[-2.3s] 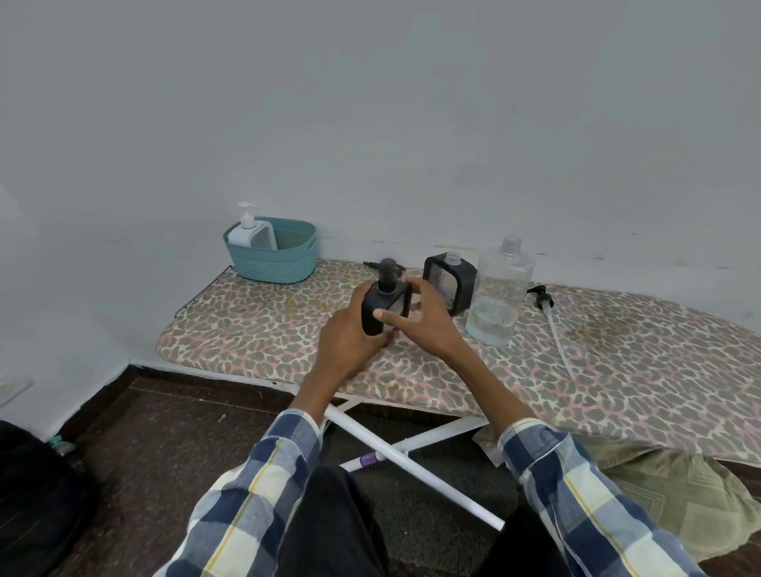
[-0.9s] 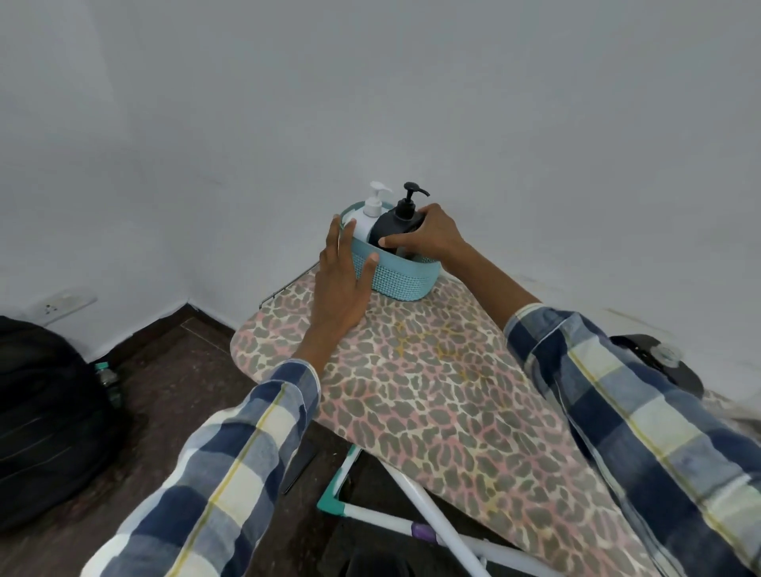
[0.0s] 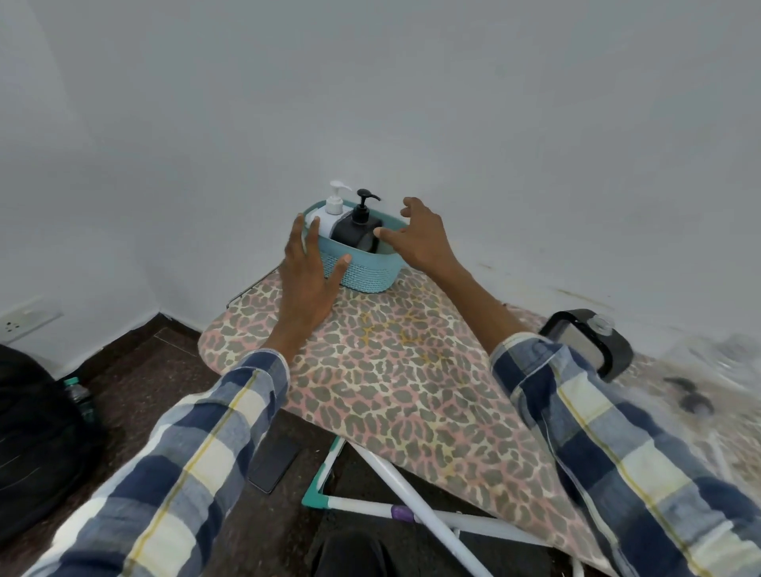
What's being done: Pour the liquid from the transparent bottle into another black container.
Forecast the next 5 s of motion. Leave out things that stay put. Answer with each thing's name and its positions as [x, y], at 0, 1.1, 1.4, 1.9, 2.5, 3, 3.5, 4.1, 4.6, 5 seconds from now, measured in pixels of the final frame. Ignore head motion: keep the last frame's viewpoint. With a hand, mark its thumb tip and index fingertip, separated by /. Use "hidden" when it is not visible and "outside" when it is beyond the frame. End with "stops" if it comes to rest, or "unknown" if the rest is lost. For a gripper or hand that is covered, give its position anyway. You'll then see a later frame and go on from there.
black square container with clear window: [587, 345] [568, 356] [533, 365] [537, 373] [543, 375] [543, 373] [548, 374] stops
transparent plastic bottle: [696, 378] [696, 378] [696, 378] [696, 378] [661, 384] [626, 382] [632, 382] [637, 385] [637, 384] [644, 383]
left hand: [345, 253]/[314, 221] [515, 365]/[508, 331] [539, 382]/[505, 325] [532, 381]/[514, 337] [541, 383]/[523, 336] [536, 380]/[514, 330] [536, 378]/[521, 327] [527, 369]/[525, 327] stops
right hand: [378, 231]/[406, 209] [584, 337]/[577, 316] [562, 359]/[539, 318] [736, 354]/outside [616, 419]/[674, 395] [636, 428]/[677, 385] [673, 453]/[694, 388] [679, 458]/[696, 390] [683, 463]/[691, 387] [696, 466]/[693, 382]

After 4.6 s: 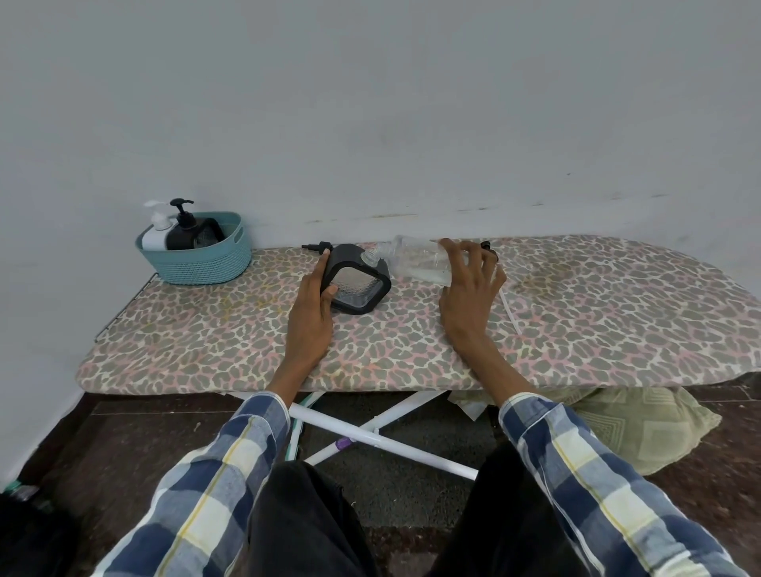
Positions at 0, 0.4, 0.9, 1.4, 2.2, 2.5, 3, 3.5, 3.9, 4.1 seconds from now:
transparent plastic bottle: [422, 261] [423, 257] [425, 251] [424, 247] [420, 244] stops
right hand: [466, 300]/[446, 246] [470, 297]/[446, 242] [479, 284]/[447, 234] [484, 277]/[446, 228] [488, 267]/[444, 220] stops

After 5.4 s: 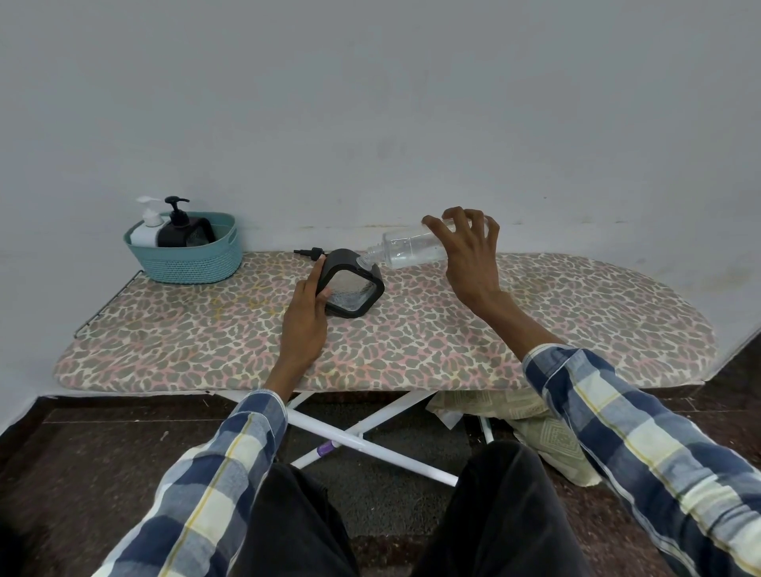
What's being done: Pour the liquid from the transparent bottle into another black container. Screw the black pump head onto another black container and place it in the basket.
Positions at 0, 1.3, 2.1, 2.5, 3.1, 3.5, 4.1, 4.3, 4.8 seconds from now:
black square container with clear window: [350, 284] [349, 284] [350, 284] [349, 285] [349, 285] [348, 284] [343, 284] [339, 284] [330, 287]
transparent plastic bottle: [416, 246] [416, 245] [416, 245] [417, 245] [416, 244] [417, 246] [417, 255] [431, 242] [436, 249]
left hand: [324, 287]/[319, 257] [322, 288]/[318, 258] [323, 288]/[317, 258] [322, 288]/[317, 259] [323, 289]/[317, 259] [322, 288]/[318, 258] [320, 287]/[310, 264] [317, 288]/[307, 273] [321, 297]/[307, 288]
right hand: [478, 271]/[435, 227] [480, 269]/[434, 225] [480, 268]/[434, 225] [479, 268]/[434, 225] [479, 266]/[434, 223] [479, 269]/[435, 225] [416, 287]/[435, 249] [408, 274]/[443, 252] [408, 276]/[446, 261]

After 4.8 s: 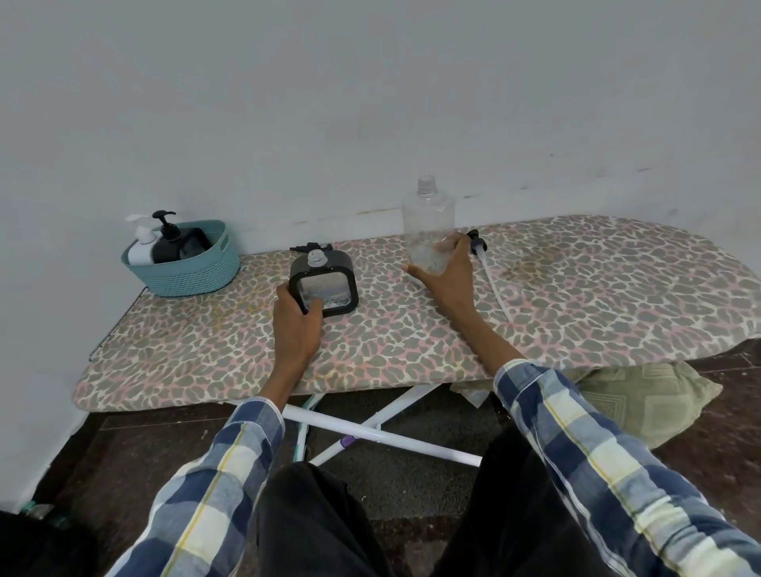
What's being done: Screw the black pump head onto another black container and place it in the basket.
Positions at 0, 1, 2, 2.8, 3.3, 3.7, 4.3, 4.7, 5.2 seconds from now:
black square container with clear window: [323, 284] [296, 278] [294, 276] [299, 275] [303, 275] [297, 277] stops
black pump head with short tube: [310, 247] [310, 247] [326, 235] [342, 207] [316, 226] [292, 242] [280, 246] stops
left hand: [315, 296]/[301, 288] [302, 285]/[271, 286] [293, 282]/[261, 272] [295, 281]/[267, 267] [296, 282]/[268, 267] [296, 282]/[269, 268] [292, 291]/[262, 276] [292, 292]/[263, 277] [290, 297]/[263, 278]
right hand: [402, 264]/[443, 242] [359, 268]/[351, 259] [345, 233]/[342, 235] [362, 190]/[352, 194] [326, 205]/[317, 209] [300, 235]/[281, 228] [289, 245]/[278, 229] [287, 244]/[283, 236] [289, 255]/[284, 241]

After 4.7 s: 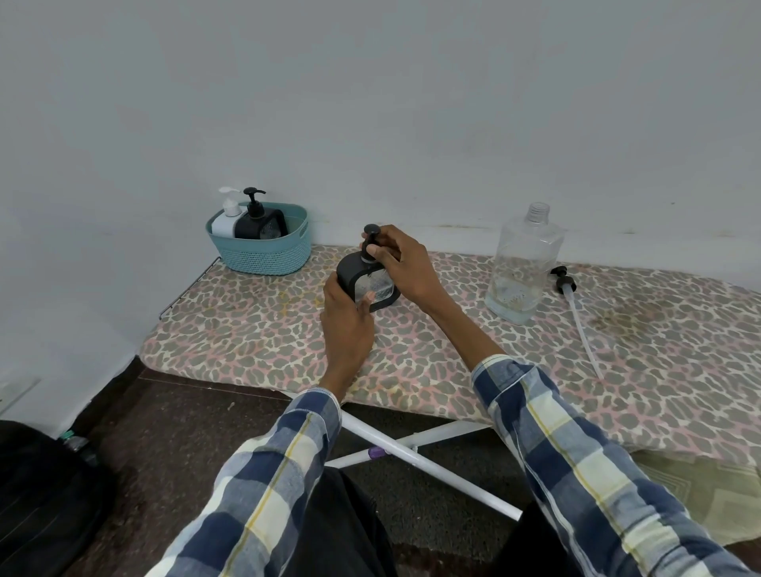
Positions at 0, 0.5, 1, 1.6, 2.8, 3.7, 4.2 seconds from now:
right hand: [375, 246]/[371, 237] [373, 257]/[370, 242] [363, 253]/[370, 240] [358, 251]/[369, 236] [361, 258]/[378, 241] [357, 255]/[375, 251] [360, 254]/[376, 252]

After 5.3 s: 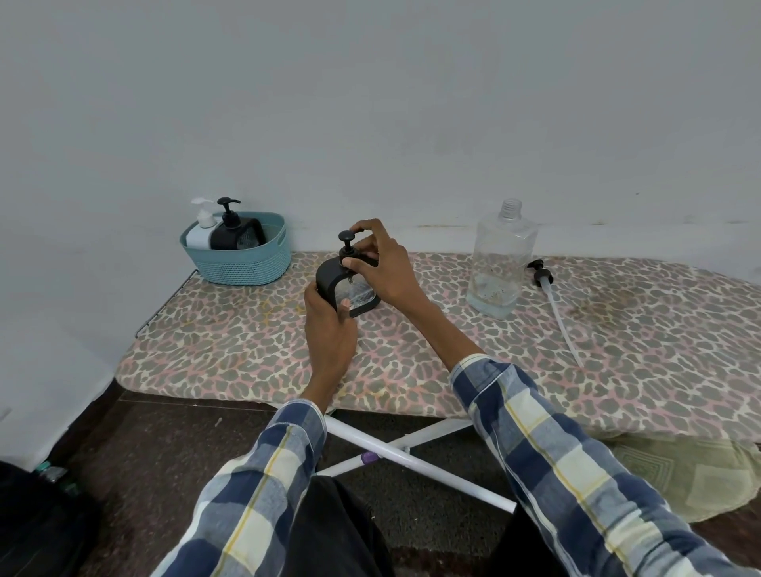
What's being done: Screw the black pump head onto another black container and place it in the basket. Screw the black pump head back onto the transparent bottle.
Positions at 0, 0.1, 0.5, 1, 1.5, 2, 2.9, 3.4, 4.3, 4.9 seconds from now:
black square container with clear window: [348, 285] [349, 286] [345, 287] [349, 284] [342, 272] [266, 207] [254, 231] stops
black pump head with short tube: [347, 249] [348, 248] [348, 248] [354, 248] [332, 236] [271, 168] [246, 204] [250, 214] stops
left hand: [343, 302]/[321, 283] [343, 301]/[322, 283] [343, 301]/[321, 282] [343, 300]/[323, 284] [352, 324]/[325, 288] [250, 271]/[222, 245] [259, 284]/[222, 246] [261, 288]/[223, 247] [459, 284]/[417, 239] [545, 249]/[489, 214]
right hand: [349, 261]/[356, 233] [348, 260]/[359, 238] [349, 257]/[362, 254] [334, 273]/[364, 240] [326, 286]/[356, 239] [254, 216]/[286, 177] [245, 243]/[264, 215] [258, 245]/[267, 219] [445, 220]/[442, 205] [615, 245]/[609, 244]

